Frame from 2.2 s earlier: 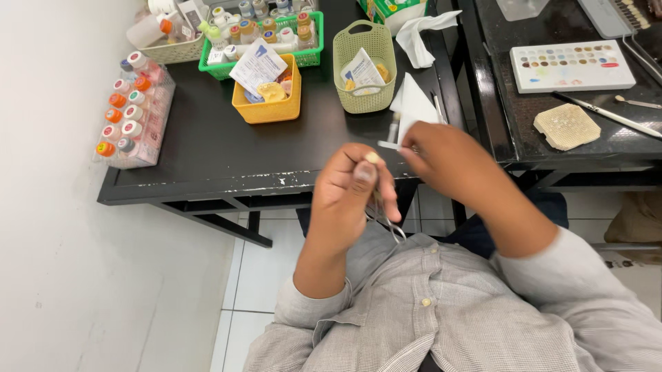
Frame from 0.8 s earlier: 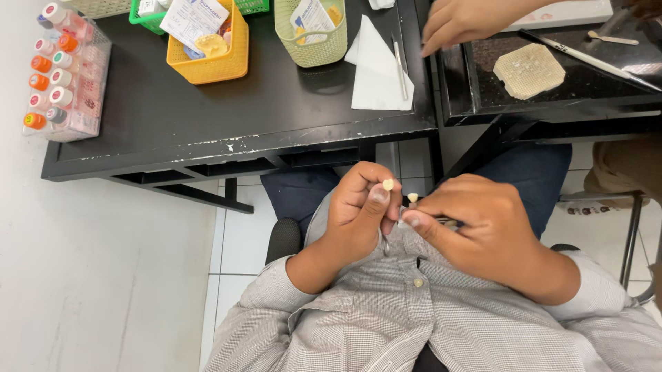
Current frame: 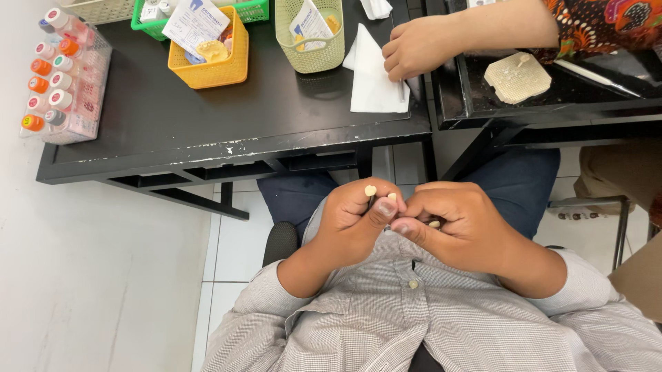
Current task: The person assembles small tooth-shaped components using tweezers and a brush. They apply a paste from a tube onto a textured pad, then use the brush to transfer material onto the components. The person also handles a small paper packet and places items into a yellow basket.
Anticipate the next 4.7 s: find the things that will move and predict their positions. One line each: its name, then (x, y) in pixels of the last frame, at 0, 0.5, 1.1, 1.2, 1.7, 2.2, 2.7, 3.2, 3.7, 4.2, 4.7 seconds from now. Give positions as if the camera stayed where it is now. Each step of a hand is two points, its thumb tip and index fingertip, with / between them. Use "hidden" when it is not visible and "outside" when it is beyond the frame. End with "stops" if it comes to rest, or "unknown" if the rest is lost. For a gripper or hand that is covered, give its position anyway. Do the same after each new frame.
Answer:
metal locking tweezers with tooth crown: (370, 209) (358, 203) (357, 204) (360, 207) (363, 203) (378, 214) (382, 222) stops
bunch of tooth shade guide tabs: (411, 215) (399, 213) (400, 203) (404, 205) (422, 193) (424, 204) (421, 211) (417, 211) (418, 214) stops
left hand: (391, 203)/(400, 209) (373, 197)/(383, 199) (372, 188)/(386, 190) (376, 192)/(391, 195) (366, 184)/(392, 191) (375, 188)/(387, 208) (384, 198)/(392, 218) (386, 197)/(399, 214) (389, 200)/(402, 212) stops
right hand: (396, 228)/(401, 224) (388, 234)/(392, 216) (395, 217)/(388, 207) (397, 217)/(391, 215) (417, 207)/(411, 200) (413, 214)/(413, 208) (412, 219)/(410, 222) (410, 220)/(408, 223) (408, 224)/(407, 228) (406, 229)/(410, 236) (407, 230)/(412, 237)

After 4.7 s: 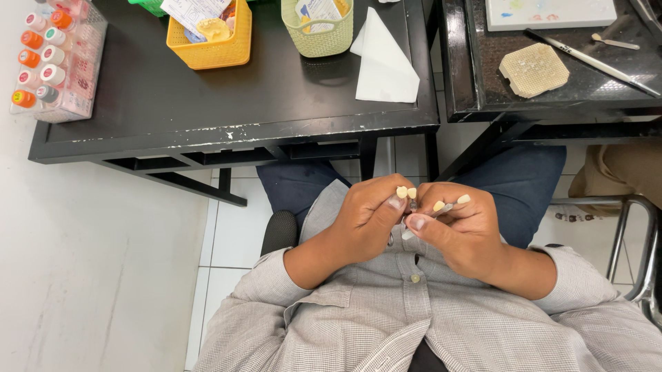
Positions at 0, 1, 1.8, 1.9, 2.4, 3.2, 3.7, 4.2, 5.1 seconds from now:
metal locking tweezers with tooth crown: (394, 217) (396, 221) (395, 213) (395, 213) (394, 214) (361, 194) (358, 194) (378, 186) (341, 72)
bunch of tooth shade guide tabs: (427, 211) (429, 217) (426, 207) (425, 207) (427, 205) (372, 86) stops
thin white brush with black end: (593, 63) (593, 63) (593, 63) (593, 63) (593, 63) (593, 63) (593, 63) (589, 63) outside
left hand: (401, 195)/(413, 205) (402, 202)/(415, 209) (402, 190)/(412, 200) (402, 191)/(411, 200) (402, 191)/(411, 201) (356, 168)/(370, 184) (352, 172)/(365, 186) (371, 157)/(385, 174) (321, 54)/(336, 70)
right hand: (415, 222)/(421, 230) (415, 227)/(424, 236) (413, 216)/(418, 224) (413, 216)/(418, 224) (415, 217)/(418, 224) (366, 98)/(382, 66) (395, 104)/(407, 79) (610, 70)/(623, 52) outside

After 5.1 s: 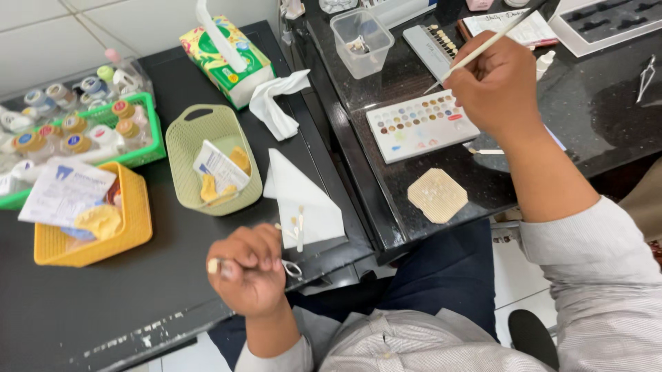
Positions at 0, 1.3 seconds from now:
thin white brush with black end: (485, 45) (471, 58)
left hand: (229, 262)/(251, 262) (245, 263)/(266, 266)
right hand: (458, 72)/(458, 72) (440, 89)/(444, 89)

